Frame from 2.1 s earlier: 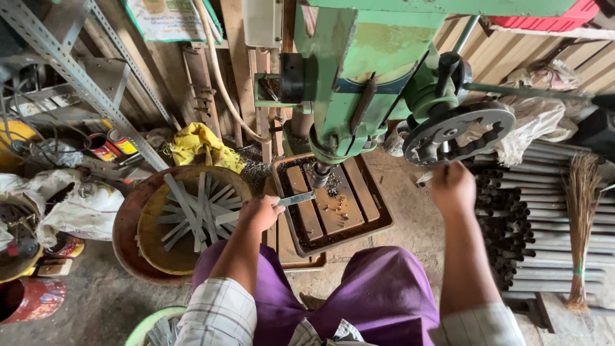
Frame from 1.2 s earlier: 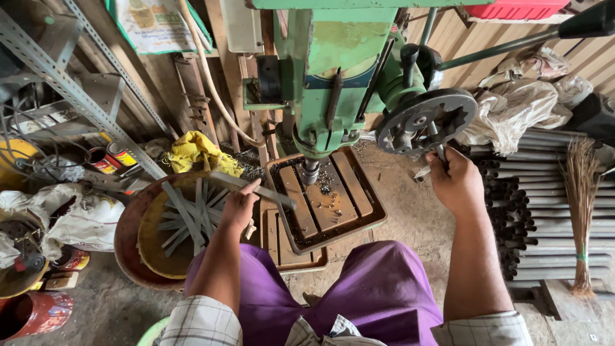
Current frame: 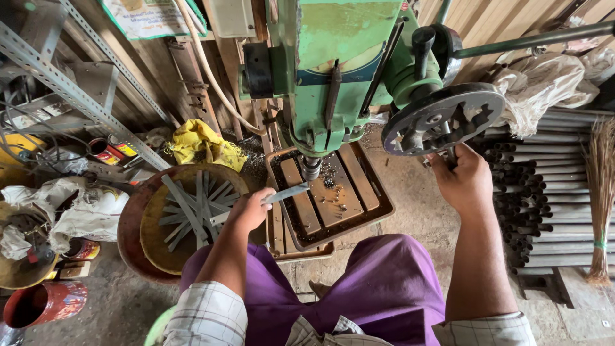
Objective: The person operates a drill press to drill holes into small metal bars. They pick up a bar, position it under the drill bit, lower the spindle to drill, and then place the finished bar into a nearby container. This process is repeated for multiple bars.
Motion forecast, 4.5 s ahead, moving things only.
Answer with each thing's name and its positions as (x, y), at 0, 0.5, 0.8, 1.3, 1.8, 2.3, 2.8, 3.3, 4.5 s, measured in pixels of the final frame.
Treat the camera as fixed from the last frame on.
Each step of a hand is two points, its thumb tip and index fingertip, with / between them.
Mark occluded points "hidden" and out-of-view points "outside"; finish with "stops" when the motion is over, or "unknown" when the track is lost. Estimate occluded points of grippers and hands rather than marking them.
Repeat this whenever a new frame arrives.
flat metal bar: (263, 201) (267, 201) (268, 201) (268, 201) (270, 202) (268, 201) (268, 202) (268, 202) (243, 204)
drill press feed lever: (447, 130) (450, 129) (451, 129) (449, 129) (447, 132) (437, 131) (437, 131) (436, 131) (480, 137)
left hand: (269, 205)/(274, 194) (272, 203)/(275, 192) (273, 204)/(276, 193) (272, 204)/(275, 194) (273, 206)/(277, 195) (272, 205)/(275, 194) (273, 206)/(276, 195) (272, 205)/(276, 195) (255, 202)/(259, 193)
right hand: (428, 155)/(443, 164) (431, 157)/(446, 161) (430, 156)/(444, 159) (431, 156)/(443, 162) (432, 151)/(442, 157) (429, 143)/(433, 147) (430, 143)/(433, 147) (430, 142)/(432, 146) (429, 188)/(428, 187)

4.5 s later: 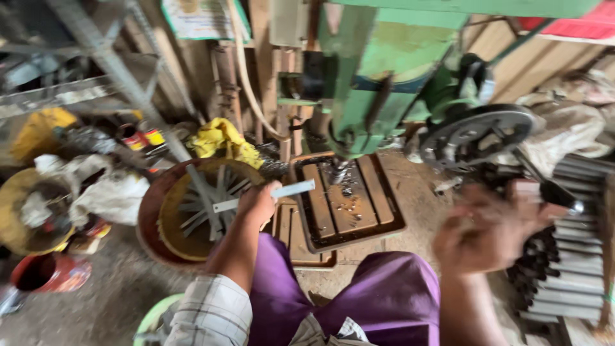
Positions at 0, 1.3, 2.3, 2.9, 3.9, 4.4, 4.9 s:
flat metal bar: hidden hidden (217, 194) (283, 199) stops
drill press feed lever: (509, 149) hidden hidden (515, 151) (484, 141) (473, 144) (475, 143)
left hand: (276, 196)/(280, 188) (218, 211)/(219, 215) (223, 198)/(225, 192) (292, 200)/(291, 192) stops
right hand: (456, 192)/(455, 191) (213, 237)/(209, 224) (234, 244)/(230, 233) (537, 152)/(532, 148) (482, 169)/(479, 175) (468, 166)/(464, 168) (470, 165)/(468, 172)

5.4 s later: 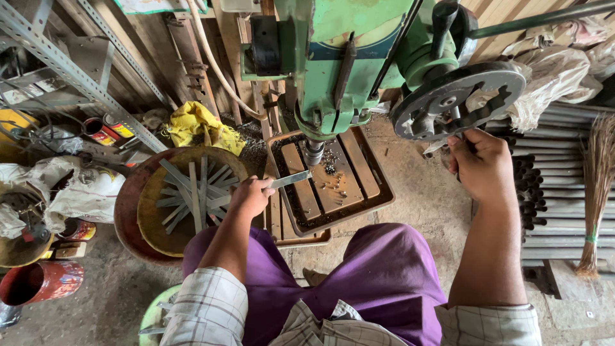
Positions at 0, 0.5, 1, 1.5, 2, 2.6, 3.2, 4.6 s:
flat metal bar: (266, 186) (264, 188) (265, 187) (264, 188) (263, 190) (254, 192) (248, 165) (268, 188)
drill press feed lever: (455, 113) (447, 117) (445, 115) (445, 117) (439, 117) (466, 107) (462, 112) (466, 120)
left hand: (271, 189)/(273, 182) (271, 189)/(272, 182) (271, 189)/(271, 182) (272, 190)/(271, 182) (271, 193)/(271, 187) (256, 197)/(260, 198) (242, 161)/(253, 168) (283, 183)/(270, 182)
right hand: (451, 139)/(449, 145) (443, 133)/(439, 130) (440, 132)/(437, 134) (441, 131)/(437, 133) (428, 130)/(428, 114) (456, 143)/(469, 128) (447, 144)/(463, 148) (451, 145)/(463, 141)

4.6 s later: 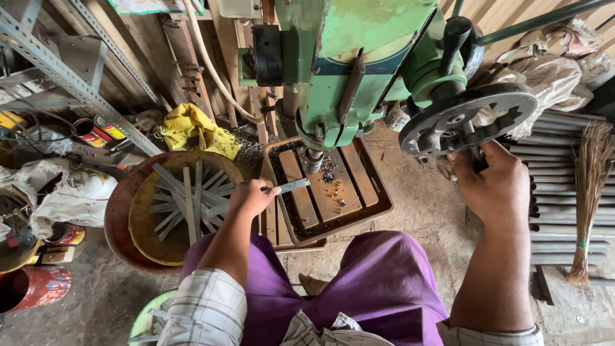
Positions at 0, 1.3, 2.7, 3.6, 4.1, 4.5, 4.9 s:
flat metal bar: (264, 194) (264, 192) (262, 193) (247, 198) (123, 322) hidden hidden
drill press feed lever: (469, 130) (453, 133) (446, 128) (542, 151) stops
left hand: (280, 189)/(267, 188) (282, 189)/(268, 186) (273, 196)/(271, 188) (264, 196)/(261, 192) (130, 319)/(116, 320) (115, 315)/(96, 315) (183, 218)/(176, 218)
right hand: (453, 155)/(465, 151) (446, 144)/(448, 133) (435, 137)/(434, 141) (482, 190)/(477, 180) (189, 275)/(176, 251) (190, 273)/(177, 251) (189, 261)/(183, 245)

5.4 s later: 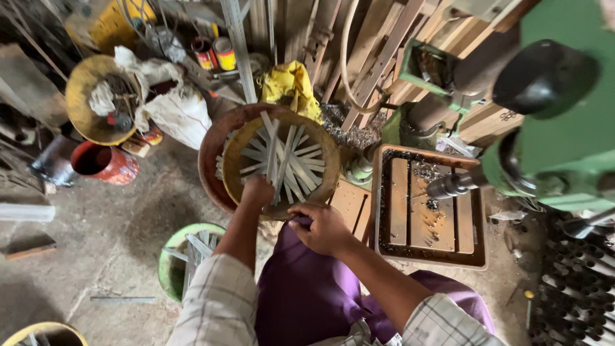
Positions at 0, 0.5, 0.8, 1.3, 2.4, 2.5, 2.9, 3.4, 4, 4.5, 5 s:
flat metal bar: (271, 159) (315, 170) (365, 205) (373, 204) (371, 201) stops
left hand: (273, 189)/(271, 186) (331, 171)/(315, 164) (384, 214)/(374, 206) (389, 210)/(379, 200) (387, 208)/(378, 198) (387, 209)/(378, 198) (385, 211)/(377, 205) (380, 207)/(377, 202) stops
right hand: (291, 225)/(292, 211) (353, 259)/(351, 244) outside outside outside outside outside outside outside outside/(609, 246) outside

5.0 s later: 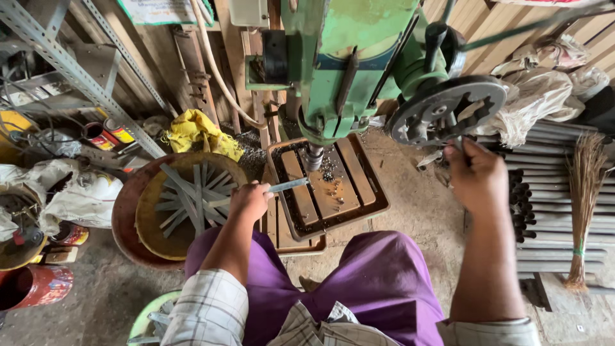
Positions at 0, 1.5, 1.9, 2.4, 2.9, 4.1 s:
drill press feed lever: (452, 122) (449, 126) (448, 128) (443, 131) (439, 129) (434, 129)
right hand: (452, 151)/(451, 146) (444, 149)/(445, 152) (442, 150)/(441, 155) (436, 148)/(434, 153) (434, 145)/(433, 149) (430, 139)/(427, 148)

